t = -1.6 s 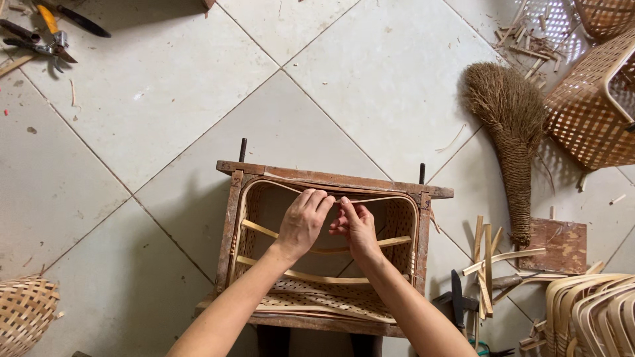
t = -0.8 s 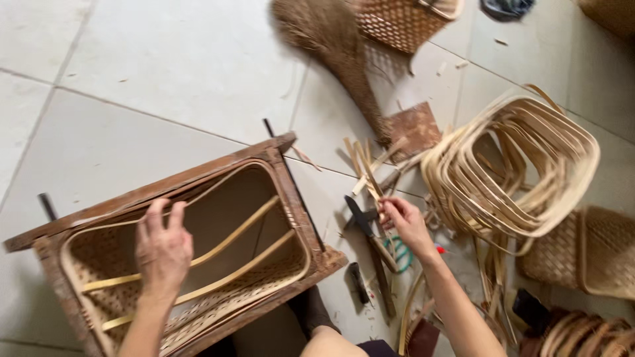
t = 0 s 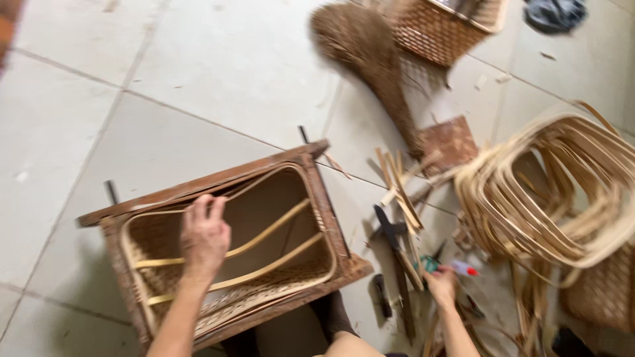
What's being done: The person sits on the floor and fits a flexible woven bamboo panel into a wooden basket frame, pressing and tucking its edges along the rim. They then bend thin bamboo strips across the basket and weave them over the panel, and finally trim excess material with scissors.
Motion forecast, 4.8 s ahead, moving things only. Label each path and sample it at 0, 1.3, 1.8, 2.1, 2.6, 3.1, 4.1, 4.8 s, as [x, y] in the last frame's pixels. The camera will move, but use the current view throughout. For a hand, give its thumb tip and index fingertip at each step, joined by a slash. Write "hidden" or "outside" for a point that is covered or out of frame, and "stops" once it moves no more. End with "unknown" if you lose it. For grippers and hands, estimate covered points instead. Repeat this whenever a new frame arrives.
green-handled scissors: [433, 261] [285, 166] [286, 168] [286, 167] [278, 171] [280, 169] [268, 174] [260, 177]
thin bamboo rim strip: [210, 204] [224, 202] stops
left hand: [219, 223]/[220, 198] [235, 219]/[233, 196] stops
right hand: [414, 258]/[438, 255] [299, 172]/[300, 150] [301, 163]/[296, 150] [303, 163]/[295, 147] [289, 177]/[295, 153] [304, 177]/[297, 149] [283, 184]/[277, 156] [276, 187]/[271, 159]

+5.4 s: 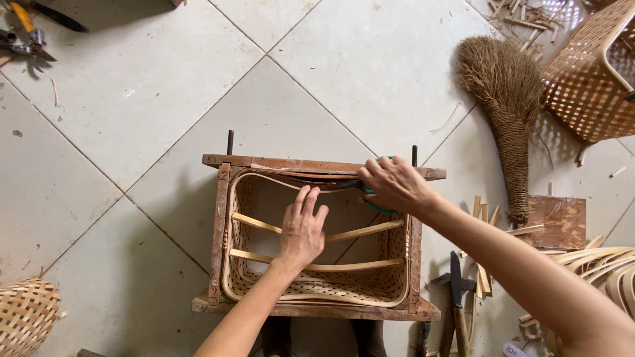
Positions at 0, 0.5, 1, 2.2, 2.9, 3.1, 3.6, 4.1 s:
green-handled scissors: [351, 183] [345, 182] [336, 183] [331, 181] [322, 180] [321, 183] [315, 181] [315, 180]
left hand: [316, 227]/[320, 211] [317, 226]/[319, 215] [316, 232]/[321, 215] [327, 217]/[327, 213] [326, 216]/[326, 212] [329, 218]/[323, 218] [320, 220]/[328, 213] [321, 224]/[332, 210]
right hand: [366, 199]/[371, 168] [362, 175]/[366, 168] [347, 192]/[347, 168] [344, 194]/[345, 168] [334, 195]/[338, 167] [331, 190]/[337, 171] [324, 183]/[328, 167] [328, 185]/[332, 166]

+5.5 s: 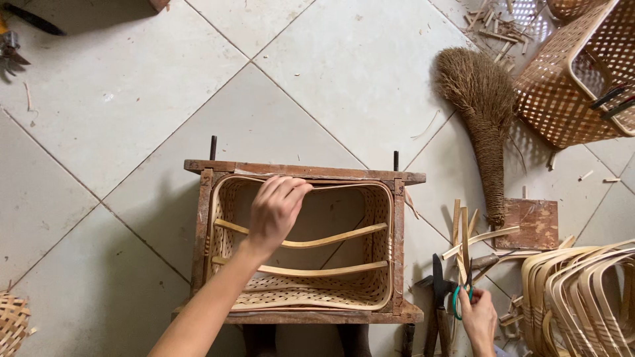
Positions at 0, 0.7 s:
green-handled scissors: [466, 273] [471, 289]
left hand: [303, 195]/[309, 186] [290, 339]/[294, 327]
right hand: [460, 284]/[474, 286] [416, 214]/[429, 196]

